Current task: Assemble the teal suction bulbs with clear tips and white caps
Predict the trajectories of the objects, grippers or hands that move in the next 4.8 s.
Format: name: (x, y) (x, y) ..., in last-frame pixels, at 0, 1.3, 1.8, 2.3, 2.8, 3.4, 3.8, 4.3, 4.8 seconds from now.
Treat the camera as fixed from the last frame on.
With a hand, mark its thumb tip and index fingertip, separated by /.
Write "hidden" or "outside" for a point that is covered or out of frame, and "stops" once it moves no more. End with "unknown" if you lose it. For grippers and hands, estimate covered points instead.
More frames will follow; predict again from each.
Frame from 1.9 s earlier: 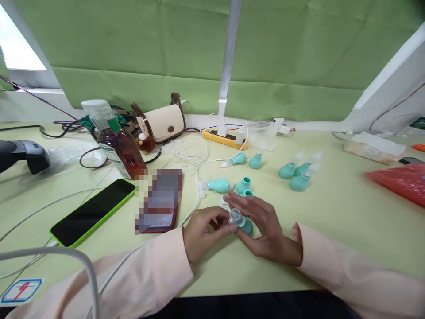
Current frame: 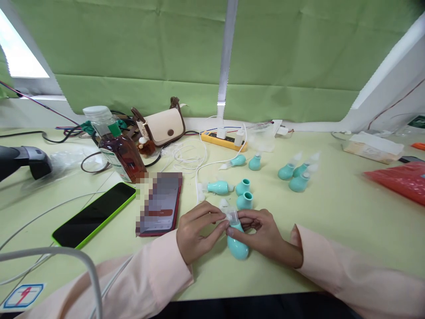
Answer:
teal suction bulb: (238, 244) (248, 251) (246, 249) (245, 249) (246, 254) (240, 245) (239, 242) (240, 245) (245, 239)
clear plastic tip: (232, 217) (233, 224) (235, 223) (236, 222) (236, 225) (235, 220) (235, 218) (234, 221) (240, 216)
small white cap: (224, 218) hidden (229, 222) (230, 221) (231, 226) (228, 221) (228, 223) (226, 227) (218, 210)
left hand: (226, 223)/(230, 221) (225, 228)/(227, 230) (233, 227)/(230, 229) (227, 223)/(232, 225) (231, 227)/(231, 231) (229, 222)/(235, 224) (231, 225)/(233, 226) (229, 226)/(226, 229) (215, 207)/(216, 209)
right hand: (227, 233)/(226, 224) (230, 243)/(239, 236) (231, 243)/(237, 235) (232, 236)/(238, 232) (233, 241)/(241, 237) (231, 232)/(234, 226) (231, 230)/(236, 223) (231, 233)/(237, 227) (237, 229)/(237, 218)

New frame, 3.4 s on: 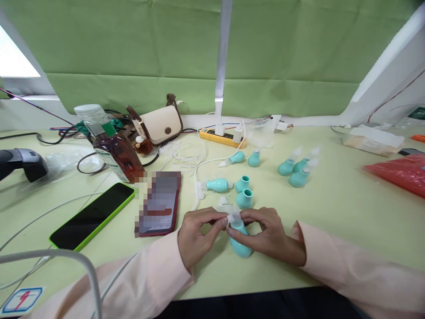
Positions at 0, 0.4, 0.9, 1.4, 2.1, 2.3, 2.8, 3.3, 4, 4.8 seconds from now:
teal suction bulb: (240, 242) (240, 239) (241, 242) (245, 236) (244, 236) (244, 236) (244, 237) (244, 233) (284, 201) (256, 177)
clear plastic tip: (234, 218) (234, 216) (233, 219) (239, 214) (223, 233) (227, 235) (227, 238) (223, 232) (224, 226) (222, 206)
small white cap: (228, 219) (227, 222) (226, 225) (217, 208) (224, 210) (224, 210) (224, 210) (224, 210) (224, 210) hidden
left hand: (228, 220)/(235, 222) (231, 223)/(232, 224) (229, 224)/(226, 227) (214, 205)/(215, 207) (235, 231)/(223, 241) (231, 222)/(218, 243) (227, 219)/(218, 248) (238, 235)/(221, 249) (229, 230)/(228, 223) (215, 213)/(224, 203)
right hand: (230, 230)/(234, 224) (231, 228)/(235, 221) (230, 231)/(236, 224) (236, 227)/(236, 216) (226, 245)/(228, 234) (226, 249)/(231, 238) (228, 258)/(235, 245) (230, 241)/(228, 230) (293, 195)/(274, 186) (253, 167)/(253, 162)

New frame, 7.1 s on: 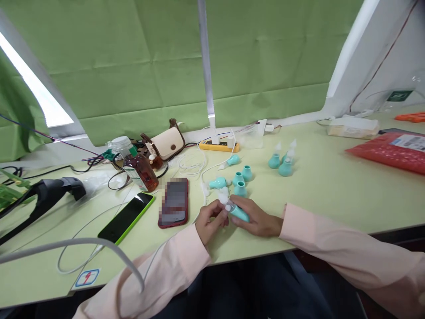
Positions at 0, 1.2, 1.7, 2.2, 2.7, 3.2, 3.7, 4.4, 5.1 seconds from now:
left hand: (228, 211)/(228, 216) (228, 213)/(229, 209) (227, 212)/(230, 206) (226, 208)/(230, 207) (225, 209)/(229, 210) (225, 210)/(225, 213) (223, 201)/(224, 208) stops
right hand: (231, 219)/(229, 212) (232, 218)/(238, 214) (231, 215)/(235, 211) (231, 214)/(234, 210) (228, 213)/(229, 206) (229, 213)/(232, 210) (228, 210)/(232, 209) (229, 213)/(235, 209) (229, 212)/(235, 209)

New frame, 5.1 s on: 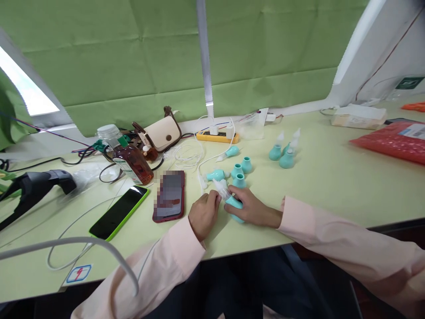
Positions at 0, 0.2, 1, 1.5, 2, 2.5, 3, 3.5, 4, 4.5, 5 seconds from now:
teal suction bulb: (235, 207) (236, 207) (237, 211) (236, 215) (235, 219) (232, 215) (230, 215) (227, 218) (234, 212) (233, 204) (229, 201)
clear plastic tip: (225, 195) (225, 194) (226, 197) (221, 208) (218, 208) (218, 209) (217, 210) (217, 211) (218, 204) (222, 202) (224, 207)
small white cap: hidden hidden hidden (209, 197) (205, 197) (205, 197) (205, 198) (207, 197) (210, 199) (209, 197) (216, 208)
left hand: (219, 198)/(220, 202) (220, 195)/(221, 203) (215, 198)/(213, 204) (219, 192)/(214, 209) (218, 195)/(210, 209) (216, 197)/(208, 209) (217, 198)/(209, 209) (219, 200)/(210, 208) (213, 188)/(207, 202) (217, 192)/(214, 208) (227, 204)/(221, 218)
right hand: (226, 206)/(233, 203) (226, 206)/(233, 202) (226, 209)/(232, 205) (223, 220)/(236, 217) (222, 220)/(234, 221) (222, 222)/(228, 219) (221, 224)/(229, 213) (219, 229)/(228, 213) (225, 216)/(229, 210) (228, 211)/(223, 196) (222, 219)/(219, 209)

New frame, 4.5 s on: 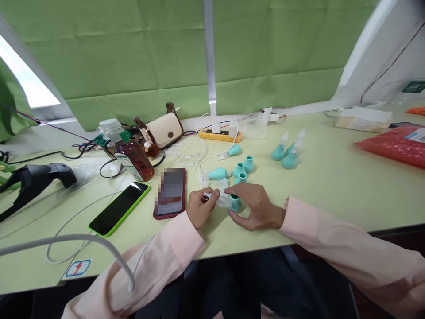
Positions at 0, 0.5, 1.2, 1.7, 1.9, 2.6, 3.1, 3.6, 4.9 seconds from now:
teal suction bulb: (235, 203) (231, 200) (231, 200) (231, 200) (231, 200) (231, 200) (228, 188) (225, 177) (210, 188)
clear plastic tip: (224, 201) (225, 206) (231, 202) (239, 191) hidden hidden hidden hidden hidden
small white cap: (211, 196) (218, 206) (218, 195) (215, 193) (216, 194) (211, 196) hidden hidden hidden
teal bulb with capped tip: (290, 159) (290, 159) (290, 159) (290, 159) (290, 159) (290, 159) (290, 159) (290, 159) (273, 165)
left hand: (219, 190)/(215, 206) (229, 203)/(223, 217) (220, 189)/(219, 196) (215, 197)/(219, 188) (215, 197)/(219, 189) (265, 221)/(275, 212) (255, 194)/(255, 193) (250, 181)/(250, 183) (255, 198)/(249, 198)
right hand: (230, 210)/(225, 195) (223, 218)/(221, 208) (225, 205)/(228, 206) (231, 191)/(232, 190) (227, 174)/(226, 177) (244, 155)/(243, 155) (301, 120)/(299, 123) (292, 130)/(297, 135) (256, 147)/(257, 141)

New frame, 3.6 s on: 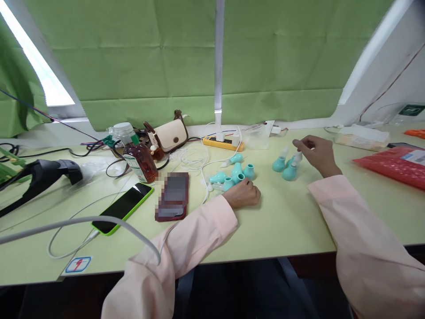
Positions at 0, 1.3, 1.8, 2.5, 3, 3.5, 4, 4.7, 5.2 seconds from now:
teal suction bulb: (228, 184) (215, 192) (215, 192) (219, 191) (220, 187) stops
teal suction bulb: (236, 159) (236, 159) (234, 156) (240, 155) (245, 151) (241, 193) (241, 218) (240, 209) (246, 174)
clear tip with white cap: (226, 163) hidden hidden hidden (230, 155) (226, 210) (235, 233) (233, 223) (226, 211)
teal bulb with capped tip: (291, 171) (275, 175) stops
left hand: (251, 190)/(251, 191) (256, 207)/(250, 207) (241, 183)/(246, 193) (226, 204)/(226, 206) (220, 199)/(222, 200) (233, 209)/(228, 204) (241, 228)/(233, 229) (240, 222)/(234, 224) (233, 210)/(230, 210)
right hand: (294, 144)/(299, 148) (258, 157)/(260, 152) (234, 156)/(234, 153) (242, 157)/(241, 150) (244, 158)/(242, 150) (240, 195)/(237, 192) (245, 222)/(241, 220) (240, 213)/(242, 216) (244, 177)/(244, 178)

